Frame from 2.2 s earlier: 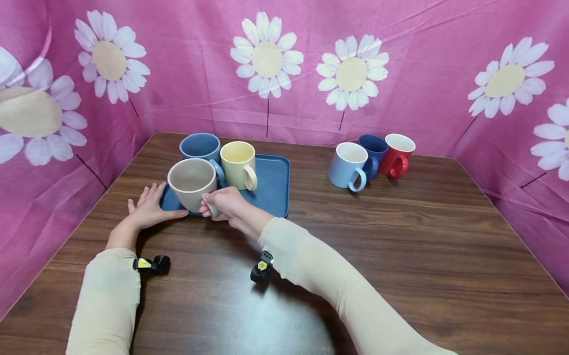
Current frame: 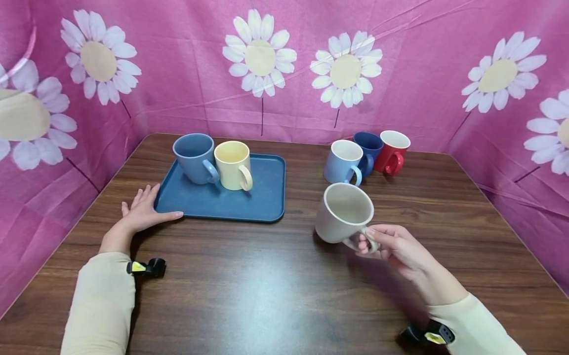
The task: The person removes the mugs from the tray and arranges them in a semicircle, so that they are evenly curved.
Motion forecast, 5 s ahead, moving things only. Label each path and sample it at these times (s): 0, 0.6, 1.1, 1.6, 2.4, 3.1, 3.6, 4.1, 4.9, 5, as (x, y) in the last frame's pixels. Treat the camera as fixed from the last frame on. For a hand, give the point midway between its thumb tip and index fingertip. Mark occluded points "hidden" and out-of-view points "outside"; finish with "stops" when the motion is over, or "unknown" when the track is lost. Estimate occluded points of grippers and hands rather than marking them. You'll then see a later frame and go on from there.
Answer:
beige-gray mug: (344, 214) (392, 211) (426, 200) (439, 177) (429, 161) (424, 161) stops
right hand: (371, 238) (421, 235) (452, 221) (458, 189) (443, 167) (435, 168) (434, 167) unknown

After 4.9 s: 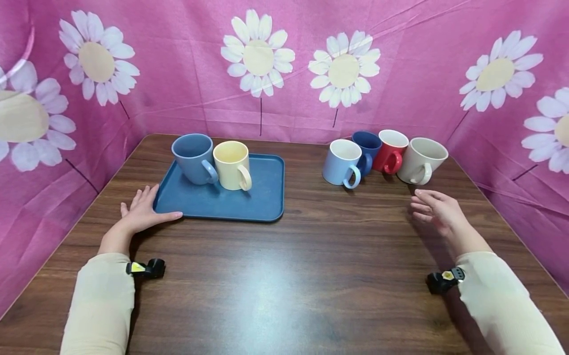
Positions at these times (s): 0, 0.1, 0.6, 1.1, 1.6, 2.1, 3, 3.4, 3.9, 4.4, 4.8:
pale yellow mug: (232, 165) (232, 165) (232, 165) (232, 165) (232, 165) (232, 165) (231, 165) (236, 171) (241, 180) (251, 184) (268, 191)
right hand: (427, 192) (422, 194) (393, 200) (356, 201) (323, 194) (283, 185) (245, 174) (247, 178) (253, 186) (267, 190) (288, 198)

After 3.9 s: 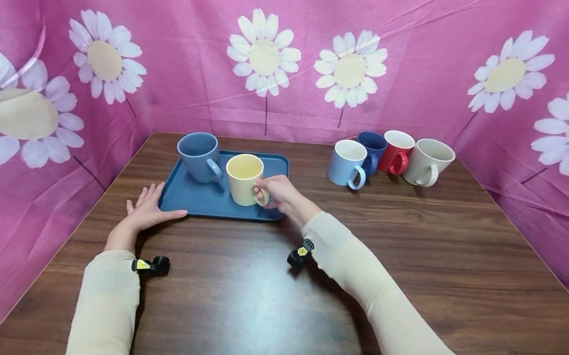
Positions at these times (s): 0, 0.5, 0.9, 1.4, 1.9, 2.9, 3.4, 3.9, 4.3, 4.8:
pale yellow mug: (245, 179) (255, 184) (272, 191) (312, 202) (360, 209) (446, 209) (455, 200) (464, 192) (459, 189) (456, 188)
right hand: (258, 185) (271, 190) (293, 198) (340, 216) (393, 228) (475, 223) unknown

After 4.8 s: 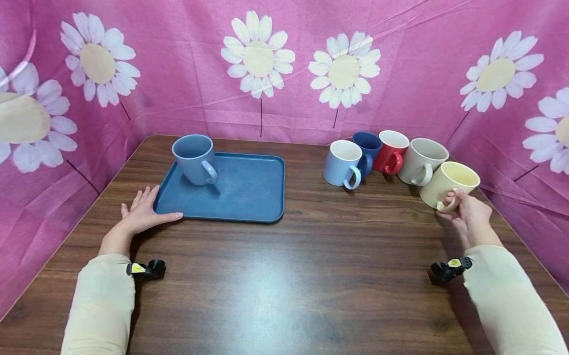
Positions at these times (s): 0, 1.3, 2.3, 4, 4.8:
right hand: (465, 190) (468, 194) (449, 182) (278, 157) (222, 171)

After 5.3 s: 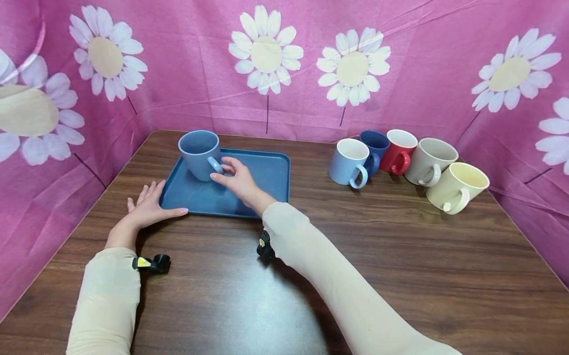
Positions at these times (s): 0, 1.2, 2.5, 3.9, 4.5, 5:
wide slate-blue mug: (200, 155) (213, 173) (285, 179) (338, 181) (341, 180) (343, 180)
right hand: (218, 166) (229, 182) (305, 193) (360, 192) stops

